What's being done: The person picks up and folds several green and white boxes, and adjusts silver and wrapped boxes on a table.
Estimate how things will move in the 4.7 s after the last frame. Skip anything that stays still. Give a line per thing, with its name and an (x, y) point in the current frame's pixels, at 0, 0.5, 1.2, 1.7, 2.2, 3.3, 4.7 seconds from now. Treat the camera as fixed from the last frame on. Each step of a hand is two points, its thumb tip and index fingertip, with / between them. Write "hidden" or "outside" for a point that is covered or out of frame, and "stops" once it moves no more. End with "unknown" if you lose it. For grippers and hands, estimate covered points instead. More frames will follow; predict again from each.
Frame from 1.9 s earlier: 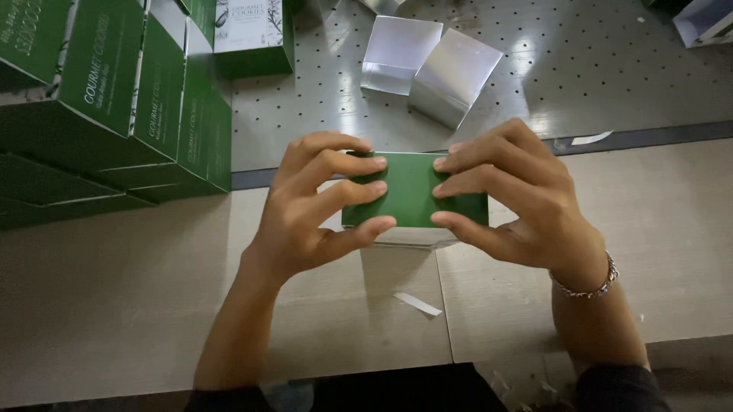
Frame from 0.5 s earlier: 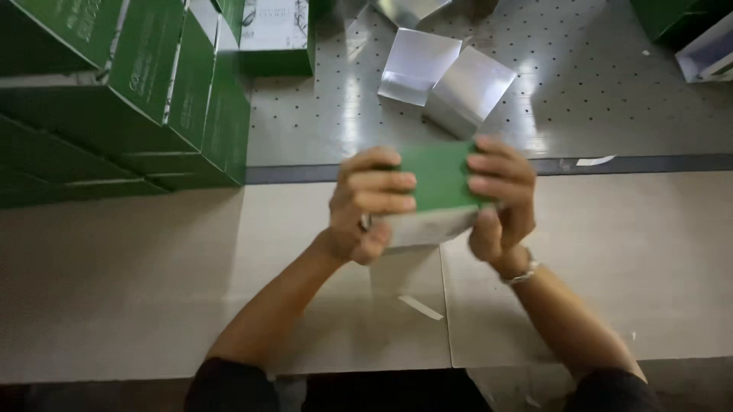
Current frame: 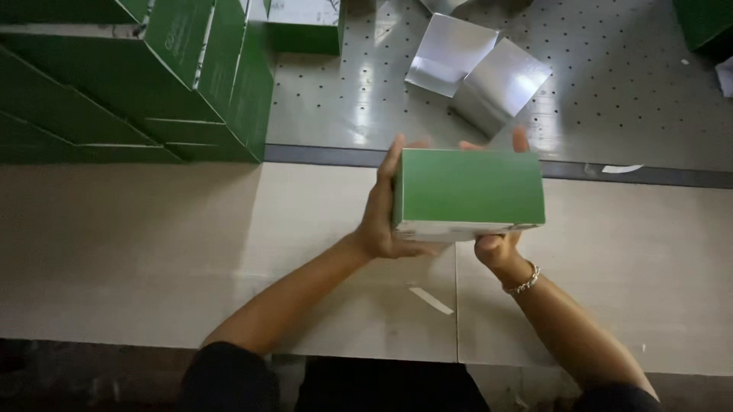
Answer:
green and white cookie box: (467, 192) (465, 187) (464, 187) (453, 186) (457, 194) (446, 186) (466, 188)
left hand: (437, 267)/(397, 144) (434, 250)/(415, 179) (403, 207)/(406, 190) (421, 261)/(403, 192) (446, 260)/(425, 208) (432, 258)/(427, 203) (430, 260)/(417, 204)
right hand: (477, 256)/(528, 142) (438, 243)/(449, 216) (496, 275)/(469, 213) (439, 248)/(449, 205) (443, 256)/(451, 217) (445, 249)/(454, 203) (442, 249)/(448, 199)

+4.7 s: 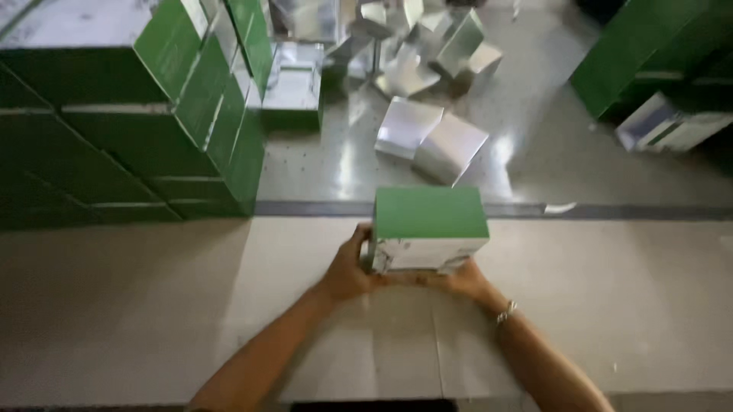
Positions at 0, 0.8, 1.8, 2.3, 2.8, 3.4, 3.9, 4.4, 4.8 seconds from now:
green and white cookie box: (428, 227) (447, 201) (392, 179) (378, 161) (414, 175) (304, 115) (305, 65) (310, 58) (306, 58)
tape-wrapped brown block: hidden (410, 271) (428, 232) (428, 232) (429, 231) (461, 232) stops
left hand: (402, 291)/(387, 241) (412, 293)/(379, 210) (353, 232)/(352, 190) (359, 226)/(328, 200) (363, 248)/(352, 220) (347, 157)/(309, 154) (342, 97)/(307, 89) (336, 84)/(307, 85) (335, 87)/(316, 75)
right hand: (414, 284)/(415, 239) (434, 270)/(457, 221) (432, 210)/(428, 168) (512, 259)/(466, 187) (459, 253)/(445, 232) (516, 230)/(493, 166) (553, 224)/(538, 160) (550, 227)/(543, 154) (540, 232)/(528, 160)

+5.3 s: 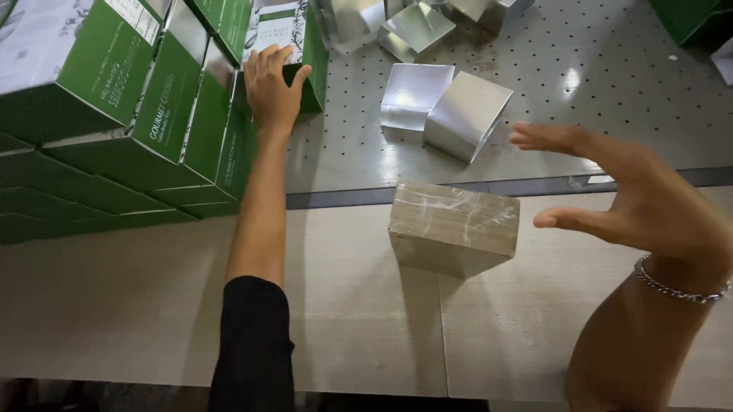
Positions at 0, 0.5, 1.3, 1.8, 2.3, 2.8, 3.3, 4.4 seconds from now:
tape-wrapped brown block: (454, 227) (452, 231) (355, 196) (332, 207) stops
silver cardboard sleeve: (467, 116) (467, 116) (461, 123) (520, 117) (373, 259) (369, 235) (374, 220) (395, 213)
left hand: (313, 68)/(295, 48) (398, 292)/(410, 215) (356, 263)/(333, 215) (343, 276)/(295, 234) (367, 310)/(282, 214) (364, 276)/(315, 183) (305, 250)/(317, 163) (304, 233)/(312, 166)
right hand: (536, 233)/(519, 140) (503, 291)/(463, 205) (468, 151)/(496, 113) (604, 123)/(574, 105) (447, 278)/(419, 218) (441, 291)/(441, 157) (452, 249)/(483, 126) (494, 159)/(443, 159)

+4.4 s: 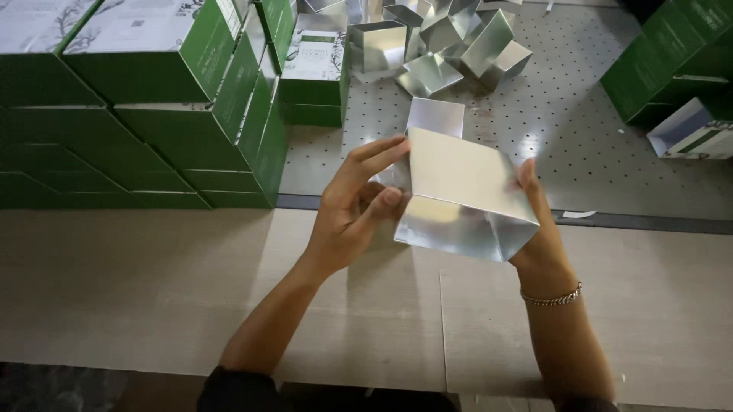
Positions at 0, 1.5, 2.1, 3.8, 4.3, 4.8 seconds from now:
tape-wrapped brown block: (387, 183) (387, 183) (387, 183) hidden hidden (374, 208)
silver cardboard sleeve: (464, 195) (399, 127) (390, 238) hidden hidden (387, 257)
stack of green and white boxes: (659, 69) (659, 69) (659, 69) (686, 65) (674, 63) (674, 62)
left hand: (397, 199)/(407, 150) (379, 181)/(332, 125) (382, 265)/(359, 225) unknown
right hand: (528, 170)/(475, 170) (431, 183)/(433, 194) (414, 261)/(412, 221) (654, 104)/(704, 116) (620, 98)/(714, 93) (607, 139)/(679, 131)

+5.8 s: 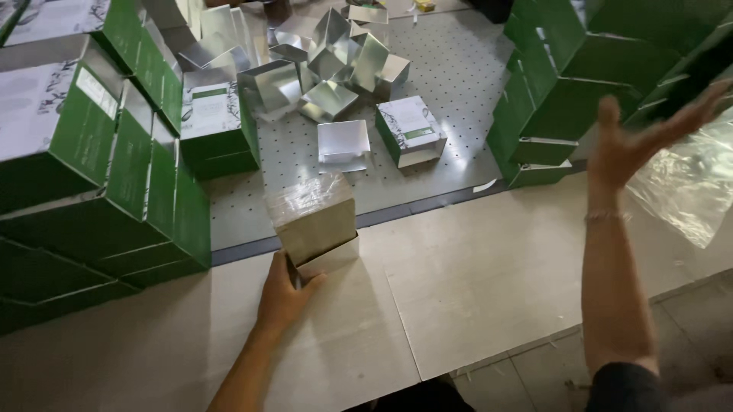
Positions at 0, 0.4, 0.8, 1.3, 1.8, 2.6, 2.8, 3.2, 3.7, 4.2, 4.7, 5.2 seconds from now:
green and white cookie box: (410, 130) (410, 130) (410, 130) (410, 130) (410, 130) (410, 130) (410, 130) (410, 130) (410, 130) (405, 123) (415, 133) (420, 232)
green and white cookie box: hidden hidden (465, 131) (473, 159) (472, 186) stops
green and white cookie box: hidden hidden hidden (609, 63) (607, 67) (476, 136) (484, 138) (485, 171) stops
green and white cookie box: hidden hidden hidden hidden hidden (565, 91) (565, 91) (566, 90) (482, 112) (493, 125) stops
left hand: (326, 282)/(301, 258) (323, 284)/(300, 259) (325, 283)/(299, 260) (329, 284)/(298, 262) (324, 282)/(300, 260) (328, 281)/(297, 256) (326, 282)/(298, 258) (325, 281)/(301, 257) (324, 280)/(301, 260) (322, 277)/(294, 250) (324, 281)/(286, 239) (407, 322)/(394, 275)

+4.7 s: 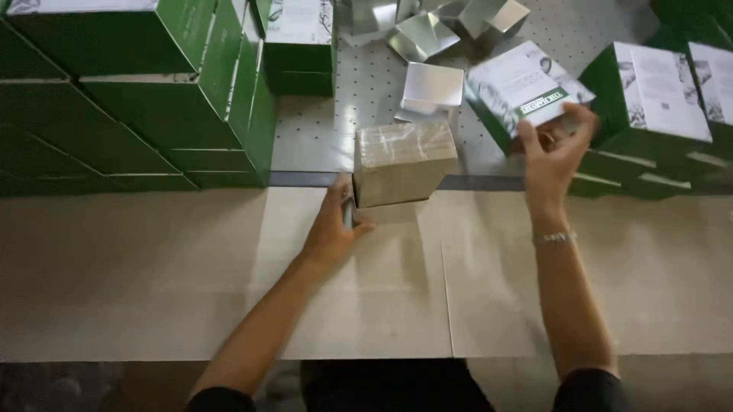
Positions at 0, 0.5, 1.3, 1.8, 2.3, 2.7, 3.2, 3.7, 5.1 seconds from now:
green and white cookie box: (527, 96) (496, 212) (490, 186) (487, 181) (489, 178) (493, 180) (508, 177) (500, 191) (503, 197)
left hand: (379, 232)/(351, 178) (466, 302)/(464, 250) (456, 226)/(468, 215) (428, 218)/(467, 206) (453, 222)/(470, 208) (463, 225)/(475, 205) (509, 216)/(459, 178) (489, 213)/(454, 170) (497, 220)/(463, 173)
right hand: (521, 126)/(560, 115) (527, 249)/(524, 250) (481, 264)/(494, 252) (674, 297)/(679, 306) (620, 266)/(640, 270) (463, 251)/(478, 235) (481, 231)/(485, 229) (471, 243)/(476, 241) (466, 245)/(473, 250)

